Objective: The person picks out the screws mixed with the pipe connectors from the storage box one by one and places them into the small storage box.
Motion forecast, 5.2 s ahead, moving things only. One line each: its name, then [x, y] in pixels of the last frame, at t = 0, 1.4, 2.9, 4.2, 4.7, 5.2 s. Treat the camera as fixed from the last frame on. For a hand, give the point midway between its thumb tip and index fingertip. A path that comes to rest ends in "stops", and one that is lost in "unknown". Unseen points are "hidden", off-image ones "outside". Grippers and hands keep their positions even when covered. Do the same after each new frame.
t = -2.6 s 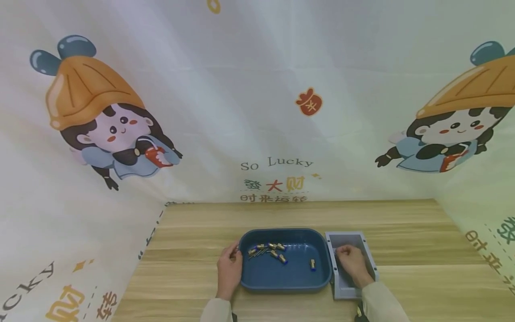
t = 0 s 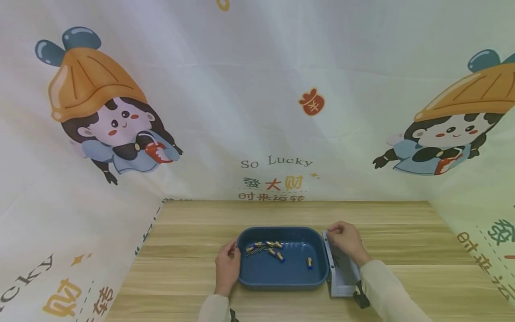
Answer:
right hand: [318, 227] [296, 231] [276, 241] [270, 244] [267, 243] [264, 243]

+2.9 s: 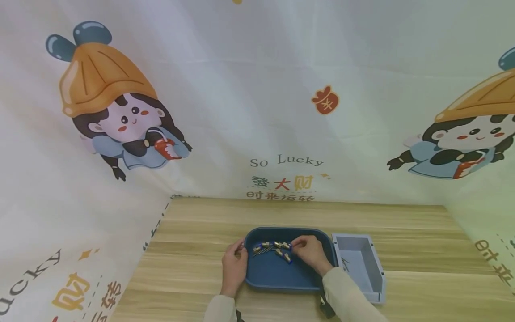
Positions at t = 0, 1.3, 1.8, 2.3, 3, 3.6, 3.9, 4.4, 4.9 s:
right hand: [283, 241] [277, 244] [274, 243] [271, 243] [272, 251] [275, 249] [275, 249] [275, 247] [276, 243]

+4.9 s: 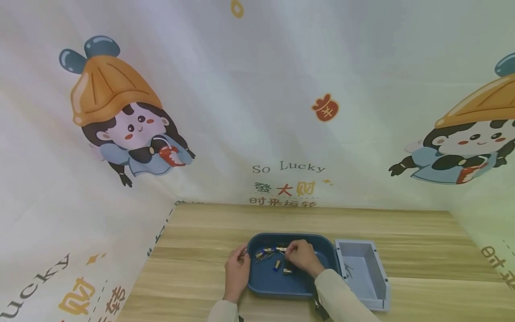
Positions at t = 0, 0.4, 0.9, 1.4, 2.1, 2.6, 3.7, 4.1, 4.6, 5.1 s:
small dark metal screw: [282, 254] [286, 253] [296, 252] [304, 251] [319, 245] [335, 247] [345, 258] [346, 263] hidden hidden
right hand: [279, 248] [283, 245] [292, 246] [298, 245] [313, 242] [328, 242] [336, 253] [336, 257] stops

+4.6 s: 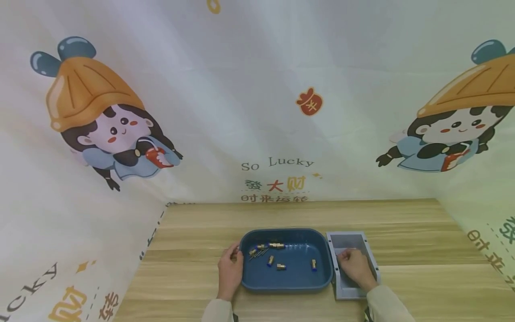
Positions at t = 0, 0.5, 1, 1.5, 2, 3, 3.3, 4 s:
right hand: [329, 252] [329, 253] [329, 253] [327, 247] [325, 238] [306, 233] [298, 236] [281, 240]

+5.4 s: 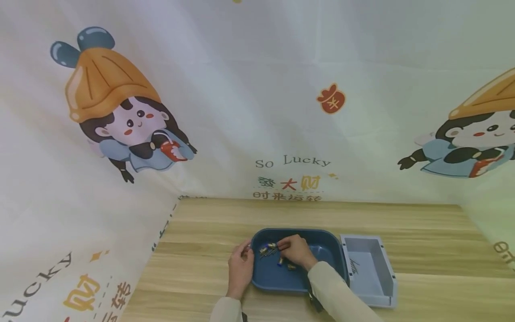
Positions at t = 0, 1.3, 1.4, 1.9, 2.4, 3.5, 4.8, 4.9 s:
small dark metal screw: hidden hidden hidden [278, 249] [280, 250] [288, 250] [307, 247] [308, 246]
right hand: [271, 244] [271, 247] [273, 249] [275, 251] [278, 251] [286, 244] [302, 241] [303, 239]

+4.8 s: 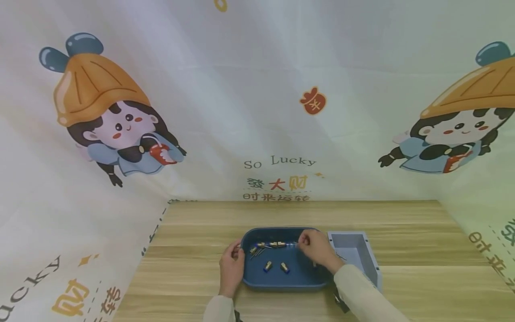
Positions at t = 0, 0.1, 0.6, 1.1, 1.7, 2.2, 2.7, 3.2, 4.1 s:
small dark metal screw: [295, 244] [297, 244] [309, 239] [324, 239] [336, 242] [339, 249] [340, 255] hidden hidden
right hand: [290, 238] [292, 237] [303, 235] [318, 235] [328, 237] [332, 244] [332, 250] stops

